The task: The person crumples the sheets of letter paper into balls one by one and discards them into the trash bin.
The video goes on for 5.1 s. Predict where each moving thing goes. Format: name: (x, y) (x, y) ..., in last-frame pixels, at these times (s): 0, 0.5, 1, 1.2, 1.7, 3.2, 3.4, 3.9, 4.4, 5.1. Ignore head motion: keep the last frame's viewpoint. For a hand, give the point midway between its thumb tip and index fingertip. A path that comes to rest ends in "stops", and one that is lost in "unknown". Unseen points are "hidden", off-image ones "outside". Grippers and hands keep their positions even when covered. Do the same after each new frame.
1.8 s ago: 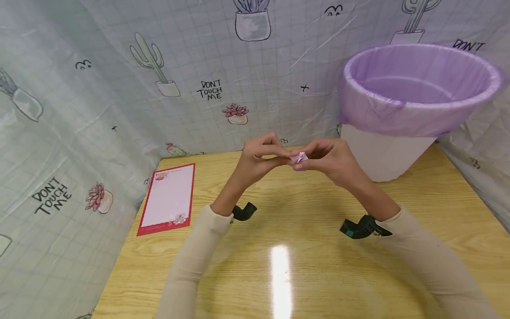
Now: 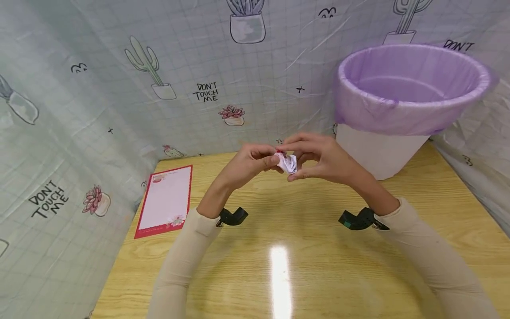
crumpled letter paper ball: (287, 163) (292, 155) (286, 150) (285, 149) (283, 149) (284, 152) (281, 150) (285, 147) (278, 143) (281, 143)
left hand: (281, 160) (285, 150) (290, 148) (289, 147) (286, 144) (287, 153) (283, 150) (285, 149) (279, 143) (279, 143)
right hand: (284, 165) (291, 160) (285, 153) (285, 151) (282, 151) (284, 148) (285, 150) (285, 149) (283, 144) (287, 147)

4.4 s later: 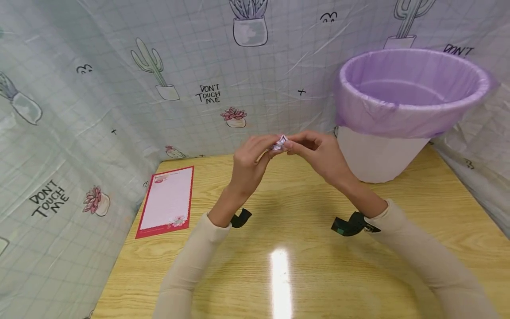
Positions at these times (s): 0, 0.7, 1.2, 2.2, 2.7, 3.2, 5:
crumpled letter paper ball: (280, 144) (283, 143) (286, 145) (273, 143) (267, 143) (264, 134) (365, 62)
left hand: (280, 144) (281, 144) (284, 146) (269, 143) (264, 142) (261, 132) (371, 58)
right hand: (284, 145) (288, 147) (293, 149) (383, 129) unknown

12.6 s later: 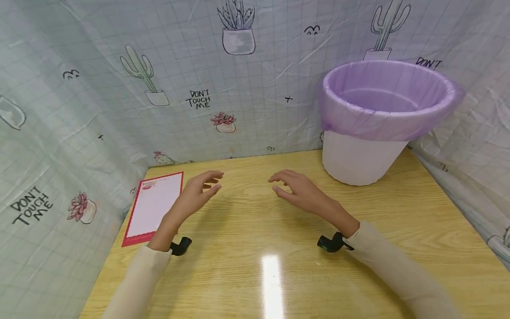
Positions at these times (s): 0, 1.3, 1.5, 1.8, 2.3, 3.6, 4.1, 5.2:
red-bordered letter paper sheet: (154, 208) (154, 208) (154, 208) (154, 208) (154, 208) (154, 208) (158, 204) (170, 206)
left hand: (221, 181) (172, 194) (168, 194) (162, 194) (157, 196) (131, 201) (133, 207) (152, 213)
right hand: (269, 187) (211, 205) (204, 203) (196, 202) (188, 204) (177, 200) (175, 207) (187, 200)

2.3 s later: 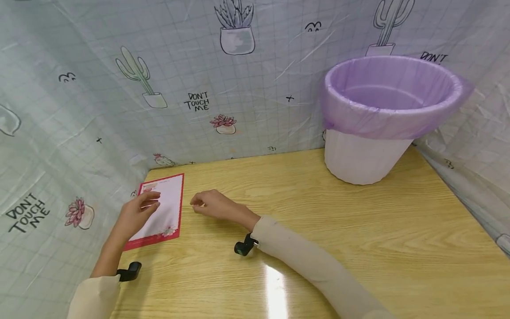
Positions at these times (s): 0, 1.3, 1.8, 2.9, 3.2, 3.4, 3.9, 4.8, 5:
red-bordered letter paper sheet: (159, 211) (159, 211) (158, 209) (171, 210) (175, 209) (176, 205) (187, 196) (200, 188) (203, 184)
left hand: (157, 199) (132, 205) (134, 211) (154, 216) (156, 213) (156, 205) (164, 188) (181, 178) (187, 176)
right hand: (189, 207) (178, 203) (176, 210) (189, 203) (191, 198) (193, 191) (200, 174) (208, 169) (212, 165)

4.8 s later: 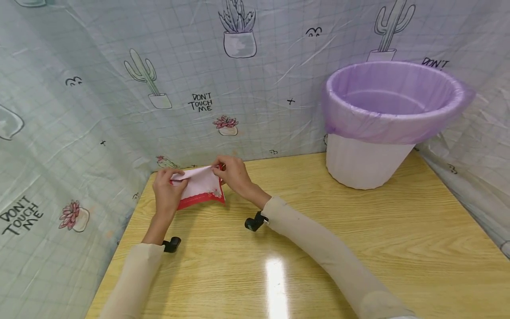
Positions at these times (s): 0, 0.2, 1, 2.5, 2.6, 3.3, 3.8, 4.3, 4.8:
red-bordered letter paper sheet: (199, 185) (202, 182) (207, 178) (225, 173) (227, 173) (239, 171) (244, 166) (251, 164) (255, 161)
left hand: (183, 177) (189, 175) (196, 166) (221, 161) (223, 160) (229, 153) (235, 156) (241, 155) (244, 154)
right hand: (209, 169) (213, 165) (210, 165) (228, 160) (228, 161) (237, 161) (244, 159) (247, 157) (250, 155)

